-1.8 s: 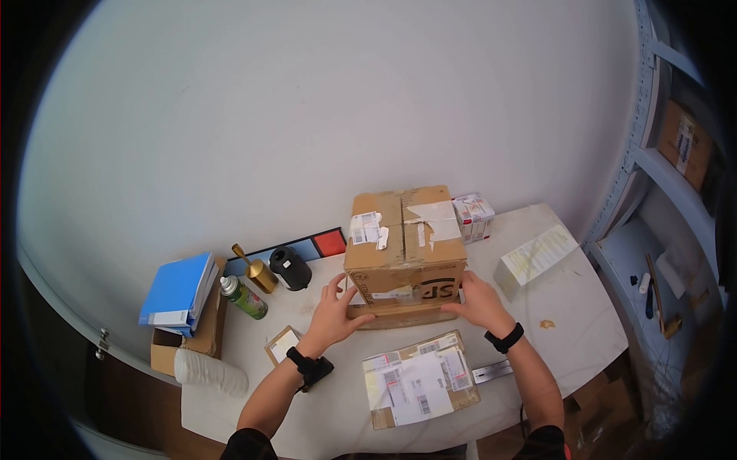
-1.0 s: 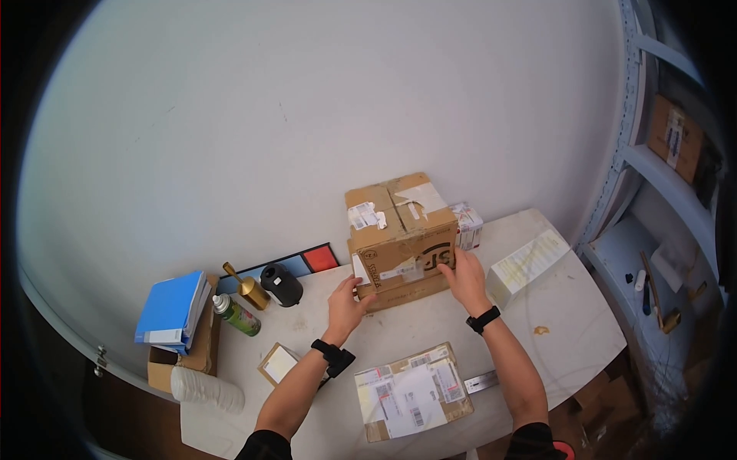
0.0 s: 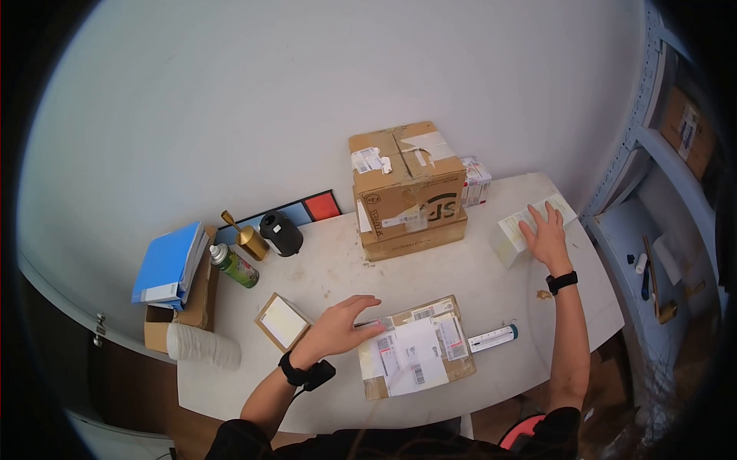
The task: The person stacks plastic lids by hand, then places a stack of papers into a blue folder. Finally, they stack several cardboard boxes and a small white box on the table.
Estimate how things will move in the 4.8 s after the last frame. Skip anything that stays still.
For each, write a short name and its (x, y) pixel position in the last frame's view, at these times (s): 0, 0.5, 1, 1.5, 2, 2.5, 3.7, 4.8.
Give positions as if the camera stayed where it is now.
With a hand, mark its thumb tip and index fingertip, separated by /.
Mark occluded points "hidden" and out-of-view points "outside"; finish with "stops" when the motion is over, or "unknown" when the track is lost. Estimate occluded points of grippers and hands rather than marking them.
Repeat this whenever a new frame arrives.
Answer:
medium cardboard box covered in labels: (416, 348) (416, 348) (414, 348) (403, 325) (415, 141) (403, 133) stops
tall white box with yellowish tape: (532, 230) (532, 230) (532, 230) (532, 230) (532, 230) (532, 230) (517, 253) (396, 338)
left hand: (381, 335)/(376, 299) (382, 403)/(387, 331) (363, 401)/(363, 352) (347, 368)/(349, 344) (341, 226)/(318, 225) (374, 191)/(358, 188) (498, 261)/(492, 259) (367, 371)/(366, 336)
right hand: (523, 228)/(531, 208) (507, 258)/(516, 234) (464, 386)/(472, 358) (452, 367)/(469, 332) (476, 174)/(479, 151) (449, 167)/(452, 143) (528, 260)/(519, 272) (461, 181)/(477, 164)

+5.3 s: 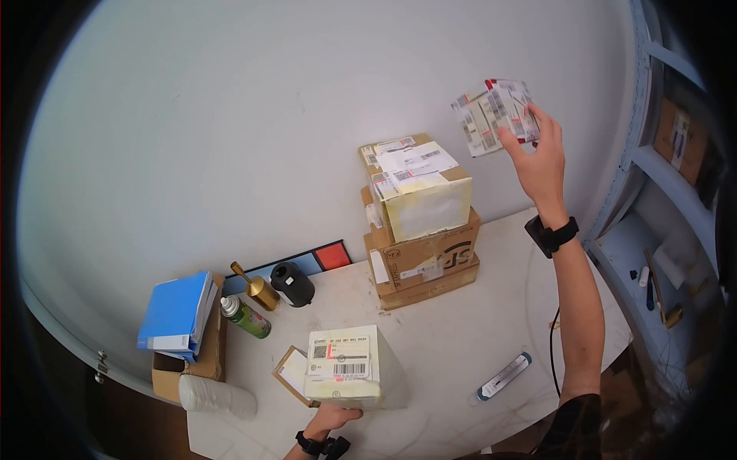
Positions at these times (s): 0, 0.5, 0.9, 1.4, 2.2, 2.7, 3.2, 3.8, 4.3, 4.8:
tall white box with yellowish tape: (351, 367) (365, 369) (374, 367) (315, 303) (402, 31) (379, 52) (371, 76) (387, 56) stops
small white and red box with barcodes: (496, 116) (396, 129) (393, 130) (399, 131) stops
left hand: (365, 418)/(363, 384) (375, 416)/(371, 386) (378, 413)/(365, 375) (341, 374)/(308, 309) (381, 251)/(341, 199) (394, 297)/(381, 272) (391, 295)/(385, 284) (392, 294)/(385, 280) (393, 294)/(380, 277) (401, 295)/(383, 275)
right hand: (501, 132)/(529, 106) (371, 122)/(407, 105) (364, 125)/(400, 109) (405, 213)/(411, 170) (404, 133)/(489, 61) (365, 94)/(413, 35) (364, 93)/(410, 37) (404, 44)/(456, 22) (426, 90)/(466, 54) (504, 210)/(509, 200)

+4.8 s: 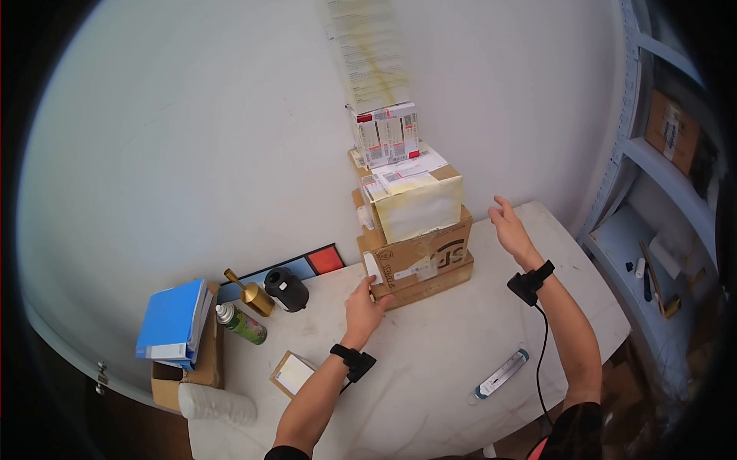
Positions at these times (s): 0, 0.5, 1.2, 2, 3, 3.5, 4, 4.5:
large brown SF cardboard box: (418, 254) (423, 249) (434, 239) (434, 235) (436, 233) (439, 230) (445, 227) (441, 222)
flat brown cardboard box: (423, 286) (429, 281) (430, 277) (432, 272) (436, 269) (438, 267) (445, 264) (438, 259)
medium cardboard box covered in labels: (411, 195) (414, 193) (419, 186) (424, 181) (425, 180) (428, 178) (433, 175) (424, 179)
tall white box with yellowish tape: (368, 52) (357, 62) (345, 84) (342, 81) (338, 84) (338, 83) (339, 83) (248, 166)
small white and red box with barcodes: (385, 135) (390, 130) (397, 115) (400, 110) (397, 110) (400, 111) (404, 109) (405, 116)
left hand: (391, 298)/(373, 279) (398, 294)/(382, 275) (402, 289)/(393, 267) (403, 287)/(398, 265) (407, 286)/(401, 263) (406, 285)/(401, 264) (408, 285)/(404, 263) (318, 345)/(325, 322)
right hand: (490, 208)/(495, 198) (475, 252)/(483, 241) (481, 252)/(494, 240) (494, 249)/(504, 232) (497, 250)/(507, 230) (500, 253)/(507, 228) (497, 253)/(511, 226) (395, 371)/(381, 343)

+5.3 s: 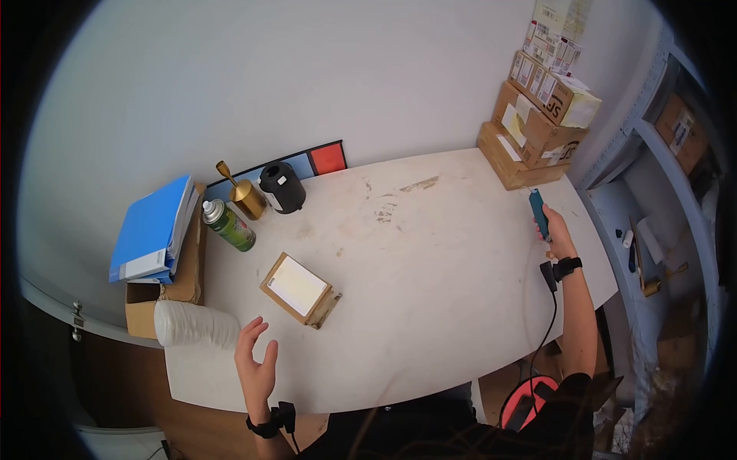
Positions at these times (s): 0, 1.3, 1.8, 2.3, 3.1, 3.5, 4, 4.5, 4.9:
teal and white spring scale: (539, 214) (574, 193) (563, 179) (564, 179) hidden hidden hidden hidden hidden
small cardboard box with white labels: (299, 290) (314, 280) (317, 278) (316, 276) (379, 269) (413, 251) (462, 237) (498, 217) (487, 220)
left hand: (272, 344)/(266, 327) (322, 300)/(292, 253) (329, 297)/(295, 251) (334, 295)/(295, 253) (401, 323)/(321, 264) (392, 316)/(325, 233) (437, 284)/(411, 186) (476, 225)/(439, 173) (436, 252)/(425, 220)
right hand: (541, 208)/(536, 212) (580, 198)/(581, 201) (562, 182)/(566, 175) (562, 181)/(566, 169) (415, 293)/(396, 257) (437, 292)/(442, 233) (487, 278)/(508, 204) (532, 237)/(524, 179) (518, 235)/(505, 202)

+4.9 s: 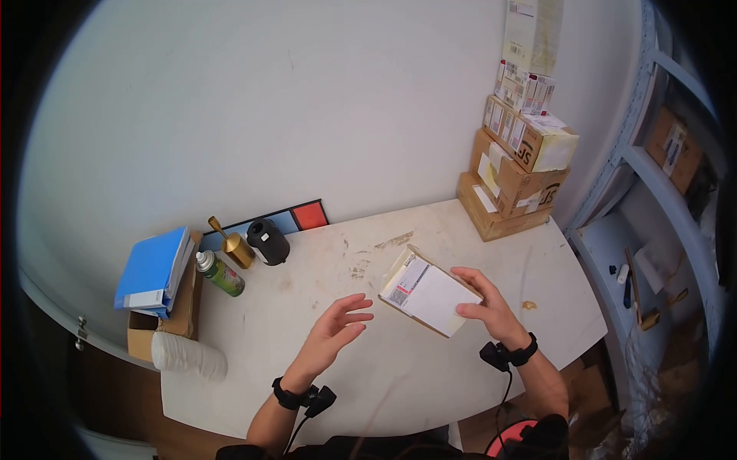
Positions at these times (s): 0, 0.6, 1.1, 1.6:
small cardboard box with white labels: (430, 292) (405, 323) (566, 135) (554, 112)
left hand: (364, 328)/(362, 294) (382, 355)/(364, 302) (317, 362)/(313, 337) (288, 370)/(287, 353)
right hand: (456, 310)/(451, 271) (414, 366)/(417, 306) (571, 162)/(598, 147) (561, 115)/(590, 110)

